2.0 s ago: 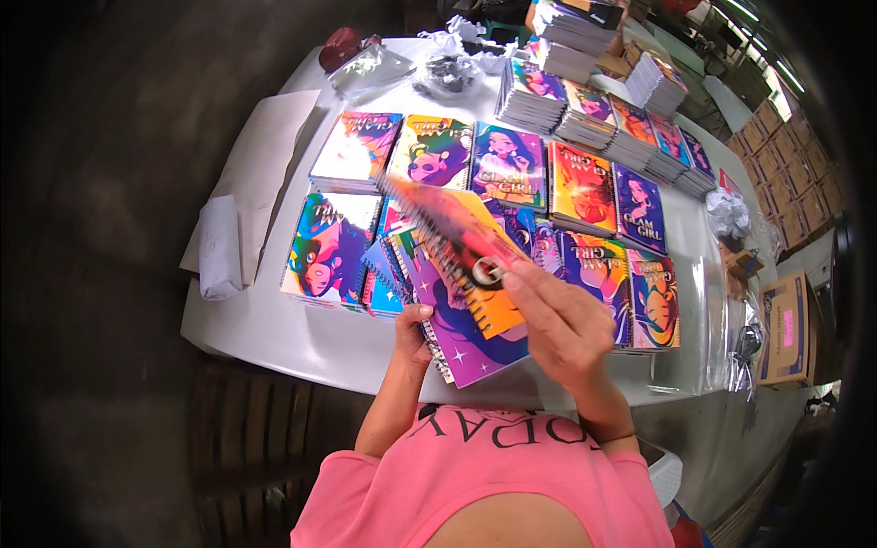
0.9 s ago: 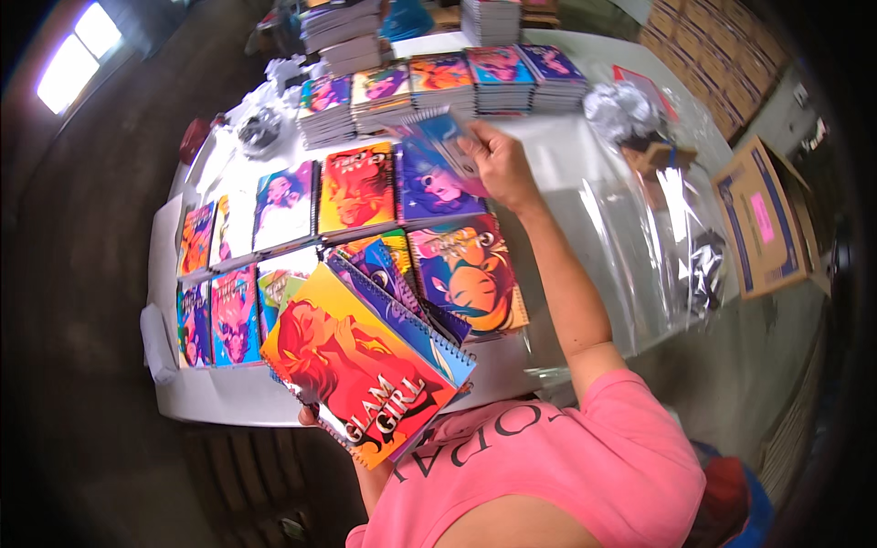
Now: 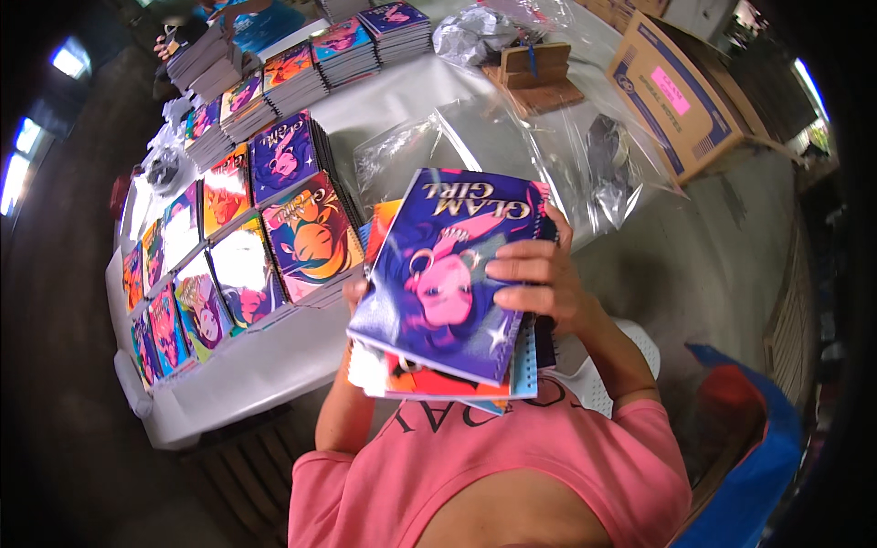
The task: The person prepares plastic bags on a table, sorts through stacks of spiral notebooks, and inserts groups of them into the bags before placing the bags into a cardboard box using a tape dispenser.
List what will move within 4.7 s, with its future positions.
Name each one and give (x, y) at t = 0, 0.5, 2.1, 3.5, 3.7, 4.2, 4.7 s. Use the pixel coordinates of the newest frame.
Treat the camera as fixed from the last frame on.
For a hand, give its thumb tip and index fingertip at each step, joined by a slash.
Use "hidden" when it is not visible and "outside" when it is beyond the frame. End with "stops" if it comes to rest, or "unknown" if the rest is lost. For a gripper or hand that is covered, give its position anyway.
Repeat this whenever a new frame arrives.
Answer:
stack of spiral notebooks: (449, 301) (463, 220) (462, 208) (705, 373) (707, 367) (707, 308) (705, 333)
clear plastic wrapping sheet: (596, 164) (596, 164) (596, 164) (586, 176) (565, 173) (539, 173) (480, 199)
left hand: (356, 265)/(403, 245) (407, 231)/(398, 215) (461, 231)/(402, 197) (654, 181)/(654, 163) (599, 143)/(608, 141) (597, 151)/(546, 106) (441, 205)/(417, 179)
right hand: (506, 321)/(497, 297) (501, 227)/(493, 178) (481, 220)/(478, 167) (688, 397)/(691, 369) (690, 395)/(693, 365) (707, 348)/(699, 312) (713, 386)/(709, 354)

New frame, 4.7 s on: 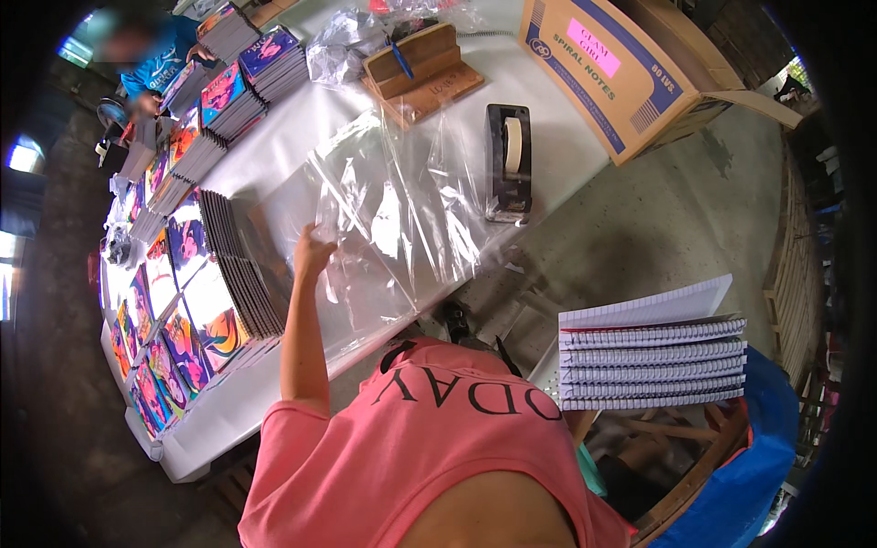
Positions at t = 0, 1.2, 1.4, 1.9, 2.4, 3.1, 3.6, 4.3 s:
stack of spiral notebooks: (651, 359) (624, 286) (572, 225) (385, 181) (357, 220) (348, 215) (358, 218) (356, 218)
clear plastic wrapping sheet: (400, 212) (403, 222) (386, 232) (356, 249) (358, 240) (368, 229) (387, 230) (380, 227)
left hand: (340, 244)/(316, 219) (325, 215)/(325, 218) (286, 255)/(272, 245) (278, 270)/(262, 251) (296, 284)/(257, 243) (337, 248)/(296, 201) (378, 234)/(338, 192) (377, 226)/(332, 186)
right hand: (653, 426)/(655, 382) (614, 327)/(595, 293) (579, 274)/(554, 248) (415, 167)/(414, 171) (358, 212)/(365, 207) (359, 213)/(366, 205) (369, 216)/(375, 209) (369, 211)/(384, 192)

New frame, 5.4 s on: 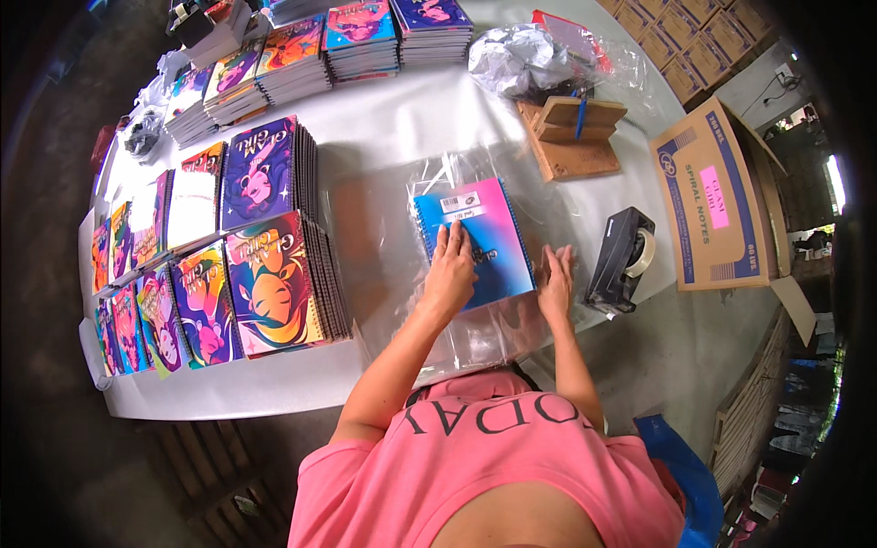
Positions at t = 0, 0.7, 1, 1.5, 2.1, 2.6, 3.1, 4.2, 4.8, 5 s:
left hand: (471, 280)/(463, 231) (472, 275)/(464, 238) (473, 279)/(464, 238) (476, 277)/(466, 237) (479, 264)/(495, 222) (472, 279)/(484, 227) (471, 283)/(485, 230) (495, 286)/(466, 218) (445, 224)/(424, 205) (461, 245)/(443, 217)
right hand: (541, 269)/(564, 246) (556, 268)/(577, 248) (558, 265)/(576, 249) (565, 254)/(566, 260) (527, 250)/(521, 240) (531, 226)/(535, 194) (467, 86)/(459, 71) (480, 249)/(474, 242) (471, 253)/(420, 212) (472, 257)/(408, 210)

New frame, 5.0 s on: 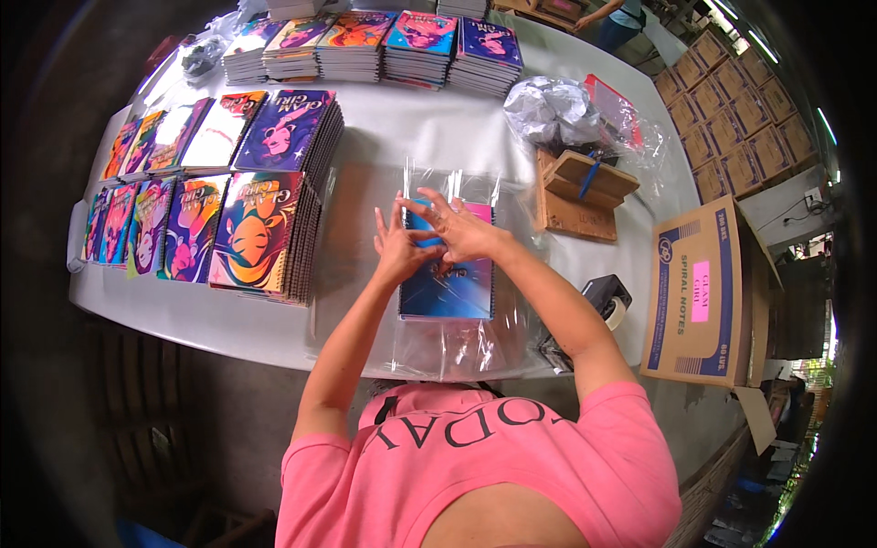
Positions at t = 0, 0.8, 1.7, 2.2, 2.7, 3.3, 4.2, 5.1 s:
stack of spiral notebooks: (447, 260) (451, 261) (449, 261) (450, 261) (447, 261) (450, 263) (387, 252) (409, 264)
clear plastic wrapping sheet: (452, 271) (449, 274) (446, 271) (448, 273) (445, 273) (449, 273) (393, 288) (411, 284)
open cardboard box with pink label: (710, 293) (710, 293) (710, 293) (710, 293) (710, 293) (710, 293) (716, 310) (702, 310)
left hand: (438, 258)/(431, 228) (444, 277)/(444, 226) (444, 277)/(444, 226) (445, 277)/(446, 226) (446, 279)/(445, 224) (445, 282)/(443, 225) (378, 285)/(366, 239) (391, 290)/(376, 239)
right hand: (444, 273)/(400, 208) (587, 368)/(602, 373) (595, 362)/(592, 351) (568, 375)/(572, 366) (466, 271)/(487, 228) (451, 260)/(498, 210) (707, 316)/(755, 310) (671, 327)/(674, 322)

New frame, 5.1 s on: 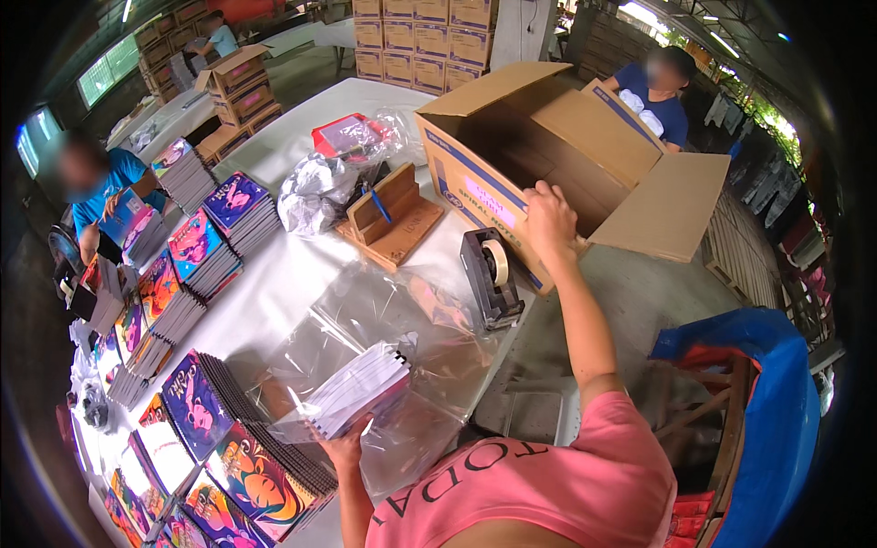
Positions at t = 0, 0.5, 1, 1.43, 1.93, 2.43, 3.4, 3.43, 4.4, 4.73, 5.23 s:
stack of spiral notebooks: (356, 392) (368, 385) (361, 382) (363, 382) (355, 387) (355, 387) (372, 381) (369, 379) (361, 390) stops
clear plastic wrapping sheet: (373, 400) (383, 386) (373, 382) (375, 384) (364, 392) (363, 393) (372, 381) (369, 379) (370, 397) (367, 392) (356, 391)
open cardboard box with pink label: (534, 171) (552, 195) (554, 198) (557, 203) (561, 203) (526, 178) (502, 176) stops
left hand: (368, 418)/(322, 403) (377, 416)/(328, 400) (374, 410)/(337, 397) (375, 411)/(329, 394) (373, 416)/(322, 398) (363, 416)/(353, 408) (392, 408)/(349, 394) (391, 408)/(347, 395) (375, 437)/(374, 403) (386, 447)/(389, 403) (312, 360)/(313, 340)
right hand: (532, 208)/(530, 203) (580, 212)/(579, 191) (587, 226)/(587, 204) (589, 228)/(587, 207) (585, 227)/(586, 207) (558, 183)/(557, 165) (391, 401)/(375, 337) (391, 401)/(373, 337) (414, 390)/(381, 356) (411, 394)/(369, 386) (399, 394)/(367, 387)

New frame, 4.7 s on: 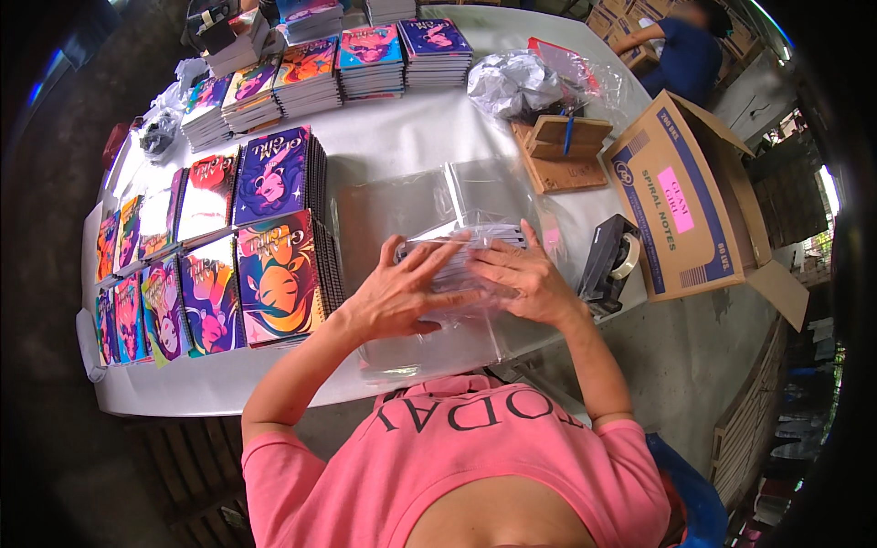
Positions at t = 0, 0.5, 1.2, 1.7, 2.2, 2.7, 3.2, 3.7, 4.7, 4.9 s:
clear plastic wrapping sheet: (463, 269) (455, 260) (468, 272) (456, 272) (456, 271) (458, 280) (472, 281) (467, 280) (473, 284) (470, 275)
left hand: (435, 330)/(481, 293) (441, 203)/(454, 188) (444, 326)/(494, 283) (432, 226)/(436, 191) (432, 190)/(449, 156) (450, 325)/(476, 256) (429, 338)/(468, 276) (419, 326)/(468, 279) (414, 325)/(482, 290) (422, 317)/(485, 282)
right hand: (492, 301)/(471, 265) (483, 294)/(467, 264) (509, 291)/(491, 255) (485, 295)/(463, 266) (485, 292)/(463, 267) (487, 297)/(466, 274) (633, 298)/(642, 289) (628, 294)/(623, 292) (464, 249)/(446, 172) (513, 252)/(488, 164)

